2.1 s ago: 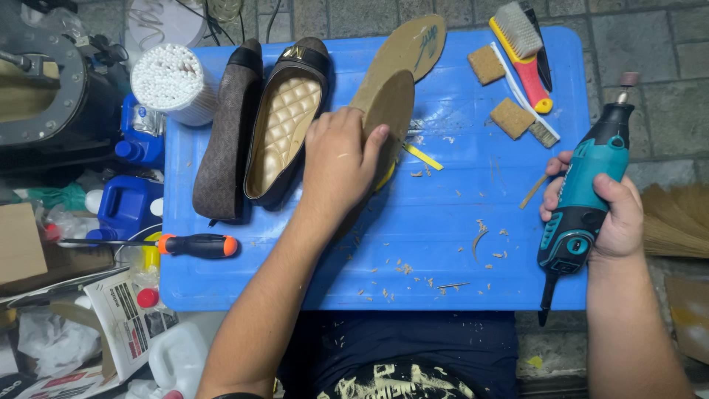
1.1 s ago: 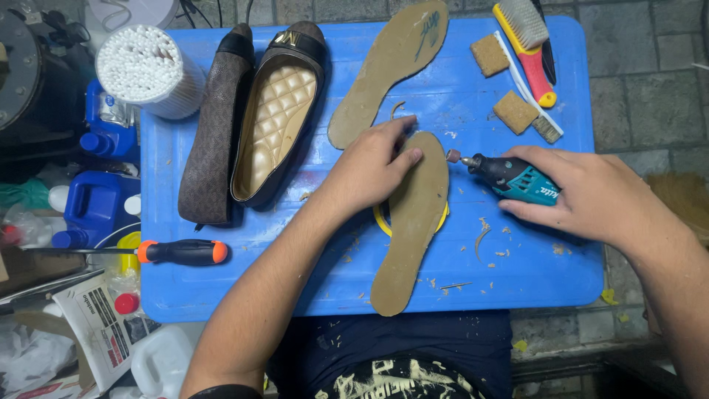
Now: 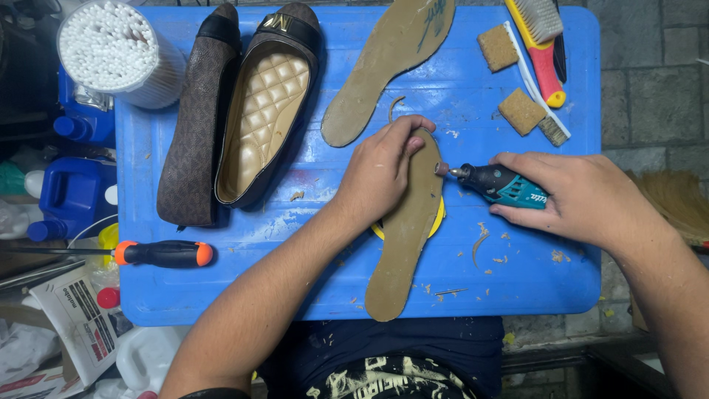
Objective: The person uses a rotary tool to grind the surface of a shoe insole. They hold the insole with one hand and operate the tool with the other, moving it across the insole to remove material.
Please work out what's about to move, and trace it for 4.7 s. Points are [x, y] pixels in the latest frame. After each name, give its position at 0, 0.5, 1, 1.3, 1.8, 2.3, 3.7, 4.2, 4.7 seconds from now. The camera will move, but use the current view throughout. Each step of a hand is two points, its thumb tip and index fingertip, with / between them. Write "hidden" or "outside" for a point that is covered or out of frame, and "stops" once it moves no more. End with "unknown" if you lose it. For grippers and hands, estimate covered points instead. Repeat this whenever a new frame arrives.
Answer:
plain tan insole: [408, 219] [408, 220] [407, 215] [403, 211] [401, 210] [403, 210] [411, 205] [412, 197] [409, 199]
teal rotary tool: [518, 191] [519, 190] [524, 194] [515, 190] [508, 203] [510, 195] [523, 205] [520, 192] [512, 206]
left hand: [422, 140]/[428, 126] [420, 139]/[424, 128] [418, 130]/[423, 115] [425, 132]/[415, 120] [426, 129]/[412, 119] [419, 125]/[411, 120] [420, 114]/[415, 110] [446, 129]/[422, 98] [443, 127]/[419, 100]
right hand: [491, 213]/[495, 162] [491, 213]/[498, 163] [494, 218]/[501, 171] [492, 212]/[497, 163] [488, 222]/[492, 174] [488, 215]/[498, 167] [498, 226]/[506, 175] [498, 211]/[504, 165] [489, 225]/[494, 175]

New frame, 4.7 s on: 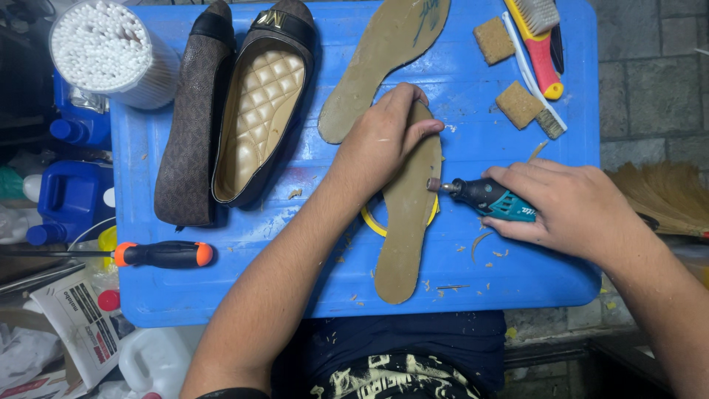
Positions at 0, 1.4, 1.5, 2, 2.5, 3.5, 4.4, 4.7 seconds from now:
plain tan insole: [408, 199] [409, 200] [409, 200] [408, 200] [405, 215] [402, 232] [397, 236] [397, 236]
teal rotary tool: [511, 205] [511, 209] [511, 204] [508, 229] [524, 192] [507, 197] [507, 199] [508, 209]
left hand: [441, 127]/[417, 100] [423, 108]/[416, 101] [418, 106]/[413, 103] [420, 105]/[415, 103] [418, 143]/[415, 129] [410, 172]/[423, 140] [410, 175]/[419, 152] [409, 174]/[416, 152]
right hand: [488, 224]/[492, 174] [485, 229]/[495, 184] [486, 223]/[496, 176] [488, 250]/[482, 200] [501, 213]/[506, 164] [485, 218]/[490, 170] [484, 221]/[490, 172] [481, 230]/[491, 181]

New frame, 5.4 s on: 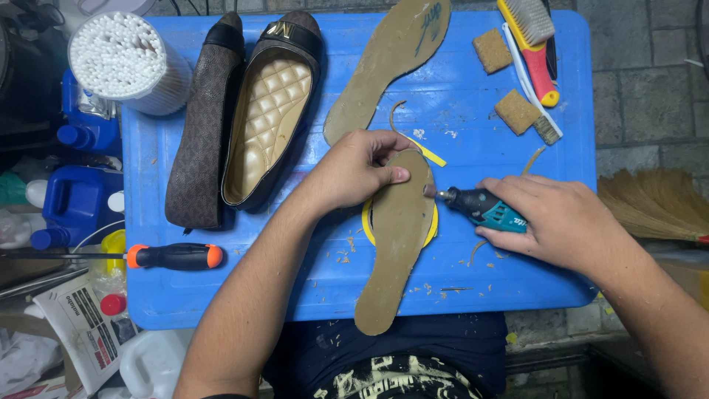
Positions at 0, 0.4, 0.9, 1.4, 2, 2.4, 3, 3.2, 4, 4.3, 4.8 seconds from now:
plain tan insole: [398, 237] [397, 237] [406, 221] [406, 221] [407, 219] [419, 202] [412, 177] [399, 169] [398, 151] stops
teal rotary tool: [504, 215] [503, 221] [509, 200] [508, 205] [507, 206] [532, 205] [542, 188] [542, 190] [509, 174] [498, 179] [490, 186]
left hand: [410, 177]/[415, 152] [410, 175]/[412, 150] [414, 138]/[408, 131] [422, 137]/[411, 130] [420, 136]/[408, 128] [414, 158]/[416, 131] [413, 132]/[420, 105] [405, 126]/[393, 97] [402, 123]/[403, 103] [399, 120]/[404, 101] [396, 120]/[397, 100]
right hand: [477, 234]/[483, 186] [478, 240]/[481, 191] [483, 222]/[493, 174] [484, 227]/[492, 178] [481, 227]/[490, 181] [504, 226]/[507, 176] [509, 206]/[527, 149] [510, 208]/[525, 151] [481, 192]/[500, 137] [474, 199]/[491, 146] [467, 205]/[482, 152]

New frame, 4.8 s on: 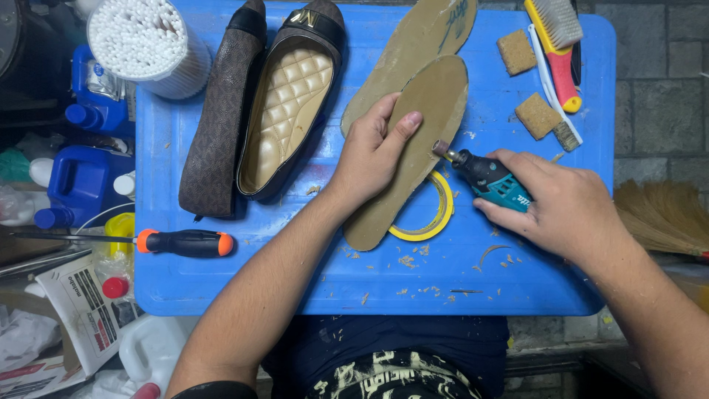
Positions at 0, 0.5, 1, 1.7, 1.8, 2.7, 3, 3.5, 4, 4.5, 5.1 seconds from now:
plain tan insole: [413, 151] [413, 150] [415, 150] [415, 148] [414, 147] [427, 129] stops
teal rotary tool: [504, 190] [496, 200] [499, 196] [495, 200] [492, 204] [531, 181] [521, 182] [516, 179] [509, 193] [504, 202] [506, 198]
left hand: [416, 119]/[416, 99] [416, 116]/[418, 96] [417, 119]/[417, 99] [414, 115]/[412, 95] [414, 114]/[412, 95] [422, 129]/[431, 104] [421, 124]/[418, 96] [423, 121]/[428, 106] [424, 120]/[418, 129] stops
right hand: [481, 208]/[498, 156] [474, 219]/[485, 170] [474, 214]/[488, 164] [471, 218]/[484, 170] [470, 221]/[481, 173] [502, 200]/[521, 145] [493, 202]/[512, 147] [492, 200]/[511, 150] [485, 212]/[499, 162] [481, 222]/[491, 170] [482, 218]/[494, 168]

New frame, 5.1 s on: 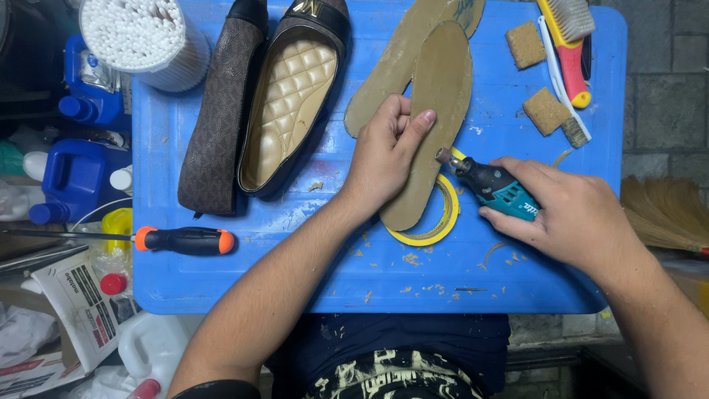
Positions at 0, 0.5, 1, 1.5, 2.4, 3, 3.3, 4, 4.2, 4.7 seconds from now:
plain tan insole: [433, 123] [434, 122] [434, 121] [435, 119] [441, 108] [439, 99] stops
teal rotary tool: [511, 196] [507, 199] [502, 210] [502, 214] [519, 200] [510, 193] [508, 194] [498, 206] [494, 213] [498, 214]
left hand: [430, 116]/[421, 122] [429, 115]/[423, 121] [430, 112]/[421, 120] [427, 115]/[420, 120] [429, 124]/[436, 105] [427, 120]/[428, 113] [430, 120]/[422, 129] stops
right hand: [485, 216]/[499, 165] [483, 217]/[495, 168] [479, 230]/[486, 181] [479, 232]/[486, 182] [493, 219]/[507, 167] [481, 212]/[494, 161] [481, 214]/[494, 164] [471, 225]/[481, 175] [468, 232]/[474, 181] [472, 234]/[479, 183]

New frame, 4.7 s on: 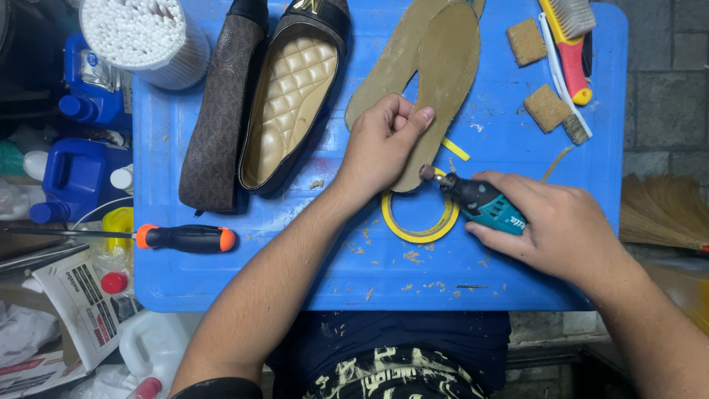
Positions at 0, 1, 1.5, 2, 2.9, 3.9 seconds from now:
plain tan insole: [439, 95] [444, 101] [449, 111] stops
teal rotary tool: [498, 212] [498, 220] [535, 162] [515, 179] [512, 188] [486, 222]
left hand: [430, 112]/[418, 125] [432, 115]/[421, 128] [430, 122]/[421, 139] stops
right hand: [472, 232]/[479, 181] [472, 240]/[477, 189] [503, 179]/[532, 128] [485, 194]/[510, 145] [485, 202]/[506, 152] [463, 239]/[475, 186]

